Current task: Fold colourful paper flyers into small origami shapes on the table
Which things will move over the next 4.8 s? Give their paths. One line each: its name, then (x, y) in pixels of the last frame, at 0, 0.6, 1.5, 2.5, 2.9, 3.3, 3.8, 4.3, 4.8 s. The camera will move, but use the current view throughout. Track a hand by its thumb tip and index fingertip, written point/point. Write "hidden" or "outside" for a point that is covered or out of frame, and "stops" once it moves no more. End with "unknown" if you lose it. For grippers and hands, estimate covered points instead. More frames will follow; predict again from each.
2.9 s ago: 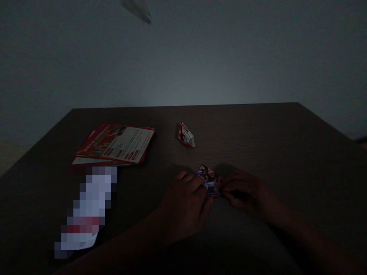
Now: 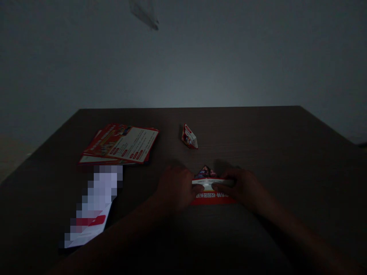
partly folded red and blue paper flyer: (209, 186) (208, 187) (207, 179) (206, 172) (206, 172) (209, 174) (209, 175) (209, 177) (211, 180)
left hand: (201, 187)/(190, 186) (186, 188)/(179, 188) (212, 208)/(208, 185) (212, 207)/(208, 176) (210, 206)/(208, 178) (209, 199)/(206, 174) unknown
right hand: (216, 185)/(219, 183) (229, 185)/(228, 181) (219, 191)/(211, 181) (210, 196)/(204, 174) (210, 193)/(204, 177) (218, 179)/(213, 164) (221, 178)/(217, 164) (223, 175)/(219, 167) (225, 173)/(223, 166)

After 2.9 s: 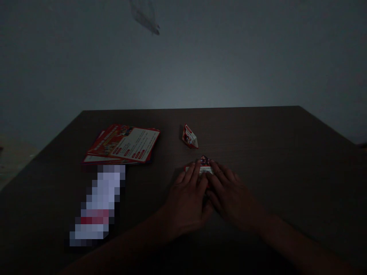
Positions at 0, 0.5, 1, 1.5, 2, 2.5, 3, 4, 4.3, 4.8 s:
partly folded red and blue paper flyer: (206, 171) (209, 172) (209, 174) (210, 176) (211, 178) (212, 176) (213, 175) (222, 166) (219, 164) (217, 168)
right hand: (210, 191)/(205, 176) (217, 178)/(213, 163) (221, 176)/(217, 163) (223, 174)/(219, 166) (224, 172)/(223, 165) (228, 167)/(230, 162) (230, 167)/(231, 161) (232, 165)/(229, 162) (231, 168)/(229, 168) (234, 165)/(233, 166)

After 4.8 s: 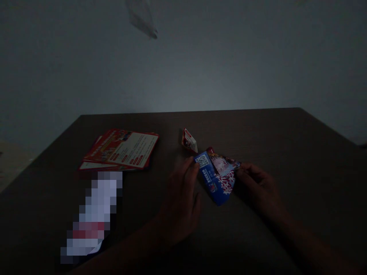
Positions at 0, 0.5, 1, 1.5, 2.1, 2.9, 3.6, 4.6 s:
partly folded red and blue paper flyer: (219, 175) (223, 197) (215, 192) (210, 190) (208, 184) stops
left hand: (196, 193)/(200, 165) (202, 206)/(217, 183) (210, 209)/(212, 194) (204, 203)/(206, 194) (203, 193)/(203, 194) (202, 192)/(199, 194) (201, 190)/(199, 192) (200, 191)/(199, 191)
right hand: (236, 171)/(236, 172) (227, 177)/(223, 170) (224, 186)/(220, 181) (217, 211)/(212, 192) (219, 194)/(216, 194) (219, 190)/(215, 179) (216, 187)/(214, 175) (215, 188)/(213, 176)

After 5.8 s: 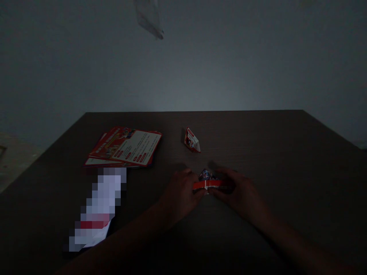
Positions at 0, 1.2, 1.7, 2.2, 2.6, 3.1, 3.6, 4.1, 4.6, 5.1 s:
left hand: (205, 191)/(198, 189) (199, 191)/(197, 189) (184, 192)/(184, 184) (201, 203)/(208, 198) (212, 213)/(211, 196) (214, 215)/(210, 203) (215, 214)/(211, 203) (216, 212)/(211, 198) (215, 211)/(212, 198) (219, 216)/(218, 200)
right hand: (213, 189)/(214, 172) (214, 189)/(214, 173) (214, 189)/(214, 173) (214, 189)/(214, 172) (214, 189)/(215, 173) (225, 187)/(224, 170) (238, 188)/(234, 173) (236, 183)/(228, 174) (228, 187)/(225, 181) (221, 192)/(215, 171)

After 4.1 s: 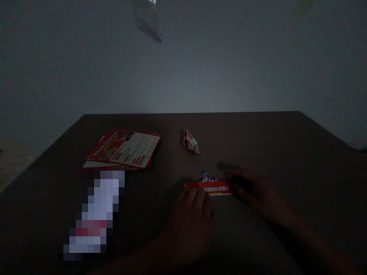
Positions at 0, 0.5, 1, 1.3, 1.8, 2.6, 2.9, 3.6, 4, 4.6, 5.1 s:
partly folded red and blue paper flyer: (209, 186) (210, 188) (212, 188) (212, 188) (213, 188) (217, 182) (218, 182) (215, 186) (212, 188) (205, 180) (194, 181)
left hand: (215, 214)/(211, 200) (215, 213)/(211, 200) (219, 218)/(217, 202) (219, 218)/(218, 201) (218, 218)/(218, 202) (217, 219)/(221, 204) (212, 209)/(216, 196) (199, 196)/(209, 187) (197, 193)/(204, 189) (189, 187)/(196, 183) (177, 188)/(183, 188)
right hand: (236, 185)/(227, 176) (228, 189)/(225, 183) (221, 194)/(214, 172) (219, 195)/(213, 173) (223, 191)/(214, 176) (230, 186)/(225, 174) (231, 186)/(226, 174) (229, 194)/(225, 195) (228, 205)/(220, 207) (211, 208)/(201, 189) (201, 210)/(191, 191)

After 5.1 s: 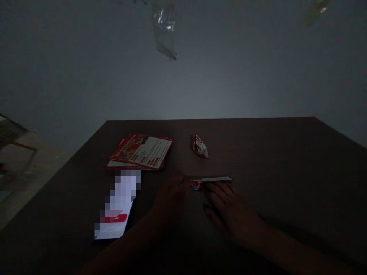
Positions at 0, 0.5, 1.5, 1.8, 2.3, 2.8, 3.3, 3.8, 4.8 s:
partly folded red and blue paper flyer: (203, 183) (202, 182) (204, 182) (205, 181) (206, 181) (206, 181) (206, 181) (206, 181) (214, 191)
left hand: (187, 188)/(193, 189) (191, 184)/(193, 186) (194, 191)/(197, 188) (197, 202)/(201, 190) (201, 209)/(205, 192) (202, 208)/(205, 191) (201, 210)/(202, 187) (201, 211)/(205, 191) (211, 217)/(220, 205)
right hand: (210, 211)/(200, 192) (206, 208)/(197, 190) (205, 209)/(199, 196) (205, 208)/(199, 192) (207, 208)/(200, 190) (207, 209)/(200, 191) (207, 210)/(200, 189) (208, 209)/(200, 189) (231, 190)/(228, 191)

